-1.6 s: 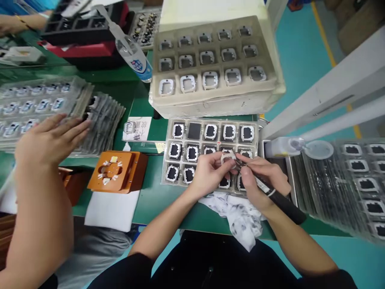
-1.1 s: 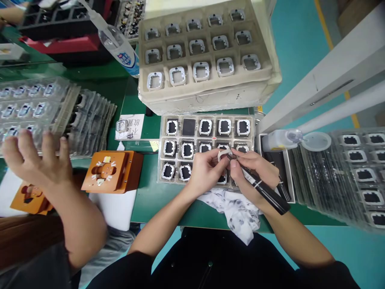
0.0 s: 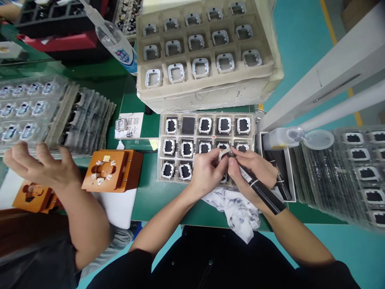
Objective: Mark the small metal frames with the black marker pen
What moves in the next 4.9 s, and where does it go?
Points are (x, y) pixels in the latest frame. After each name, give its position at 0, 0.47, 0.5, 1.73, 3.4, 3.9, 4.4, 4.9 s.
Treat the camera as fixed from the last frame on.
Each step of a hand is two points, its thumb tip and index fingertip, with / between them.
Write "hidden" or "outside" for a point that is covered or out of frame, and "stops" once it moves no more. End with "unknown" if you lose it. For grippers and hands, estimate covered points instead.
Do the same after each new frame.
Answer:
black marker pen: (260, 188) (260, 186) (260, 186) (269, 197) (263, 183) (267, 185) (272, 189) (271, 186)
small metal frame: (224, 153) (225, 153) (225, 153) (221, 157) hidden (187, 125) stops
small metal frame: (205, 125) (205, 125) (205, 125) (205, 125) (207, 121) (207, 126) (223, 151) (226, 153)
left hand: (228, 157)/(224, 165) (228, 157)/(223, 167) (229, 157)/(223, 167) (236, 161)/(229, 164) (211, 124)/(204, 118) (216, 129)/(208, 130) (234, 152)/(231, 150) (239, 154)/(233, 153)
right hand: (230, 161)/(231, 162) (231, 161)/(231, 162) (231, 161)/(231, 162) (235, 169)/(240, 173) (231, 166)/(235, 157) unknown

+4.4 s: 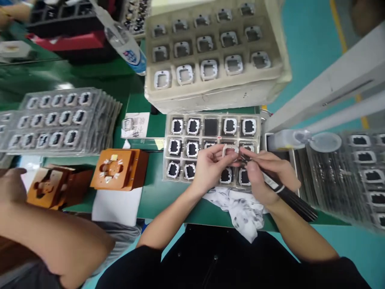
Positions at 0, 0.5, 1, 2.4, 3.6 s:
black marker pen: (280, 190) (279, 188) (276, 187) (271, 186) (279, 197)
right hand: (245, 163)/(249, 163) (242, 161)/(245, 160) (241, 160)/(244, 160) (240, 159)/(239, 162) (241, 171)/(250, 167)

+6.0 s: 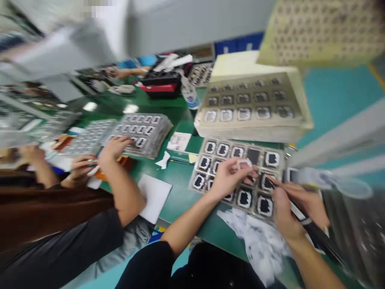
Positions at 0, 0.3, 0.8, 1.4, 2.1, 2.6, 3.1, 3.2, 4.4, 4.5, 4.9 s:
black marker pen: hidden (297, 213) (289, 211) (285, 213) (287, 210) (297, 217) (300, 222) (300, 222) (296, 225) (298, 226) (300, 229)
small metal frame: (244, 166) (255, 177) (254, 178) (255, 179) (255, 180) (253, 179) (255, 180) (255, 180) (255, 182) stops
left hand: (258, 169)/(250, 165) (268, 178)/(257, 182) (263, 181)/(254, 188) (259, 179)/(252, 189) (260, 182)/(254, 188) (268, 183)/(255, 185) (269, 184)/(260, 186) (269, 184)/(260, 186) (269, 188)/(259, 188) (267, 187)/(259, 187) (265, 184)/(259, 188)

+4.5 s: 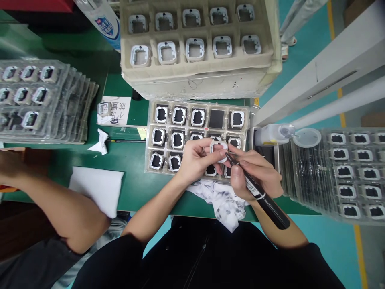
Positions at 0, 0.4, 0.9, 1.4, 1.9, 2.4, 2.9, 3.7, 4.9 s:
black marker pen: (261, 195) (263, 198) (270, 203) (287, 210) (290, 213) (284, 206) (265, 184) (259, 185) (255, 186)
small metal frame: (218, 151) (219, 152) (216, 140) hidden hidden hidden (215, 117) stops
small metal frame: (237, 120) (237, 120) (237, 120) (237, 120) (241, 118) (234, 120) (220, 150) stops
left hand: (231, 154)/(224, 155) (229, 152)/(224, 155) (224, 138)/(221, 141) (229, 121)/(224, 119) (243, 122)/(237, 110) (247, 123)/(228, 122) (236, 156)/(227, 151) (226, 153)/(223, 157) (224, 153)/(222, 158)
right hand: (230, 165)/(237, 168) (230, 166)/(238, 170) (240, 168)/(246, 172) (257, 171)/(265, 177) (262, 173)/(274, 181) (256, 167)/(265, 171) (232, 156)/(235, 158) (225, 156)/(225, 158) (225, 156)/(225, 159)

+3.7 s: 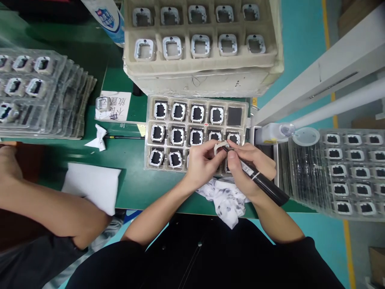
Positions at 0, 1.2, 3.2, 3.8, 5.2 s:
black marker pen: (262, 181) (257, 182) (265, 179) (282, 186) (304, 180)
small metal frame: (222, 149) (222, 149) (221, 148) (224, 153) (222, 138)
left hand: (228, 151)/(225, 154) (226, 151)/(224, 155) (228, 152)/(225, 155) (238, 155)/(227, 159) (236, 141)/(223, 144)
right hand: (229, 152)/(229, 155) (228, 153)/(229, 156) (230, 155)/(232, 159) (246, 156)/(245, 162) (282, 145)/(276, 155)

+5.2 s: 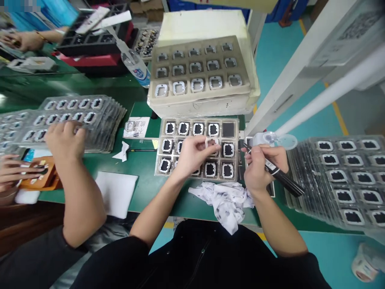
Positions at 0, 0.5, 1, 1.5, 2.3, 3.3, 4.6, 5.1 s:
black marker pen: (277, 173) (278, 170) (272, 169) (277, 169) (269, 167) hidden hidden (247, 178)
clear plastic tray of frames: (197, 149) (197, 149) (197, 149) (196, 146) (151, 93) (193, 90) stops
small metal frame: (183, 128) (183, 128) (183, 128) (181, 127) (130, 66) (160, 39) hidden hidden
small metal frame: (198, 128) (198, 128) (198, 128) (196, 128) (153, 62) (180, 34) hidden hidden
small metal frame: (213, 128) (213, 128) (213, 128) (213, 128) (181, 58) (200, 32) hidden hidden
small metal frame: (212, 144) (231, 131) (226, 131) (228, 132) (210, 53) (220, 27) hidden hidden
small metal frame: hidden hidden hidden hidden (157, 184) (157, 184) (164, 164) (204, 146)
left hand: (224, 146)/(216, 150) (229, 131)/(222, 137) (183, 184)/(187, 179) (186, 171)/(182, 172) (115, 119)/(114, 126) (168, 88)/(181, 94) (166, 169)/(162, 164) (214, 150)/(212, 145)
right hand: (256, 146)/(256, 155) (258, 143)/(258, 152) (249, 144)/(252, 150) (260, 144)/(263, 150) (254, 145)/(253, 150) unknown

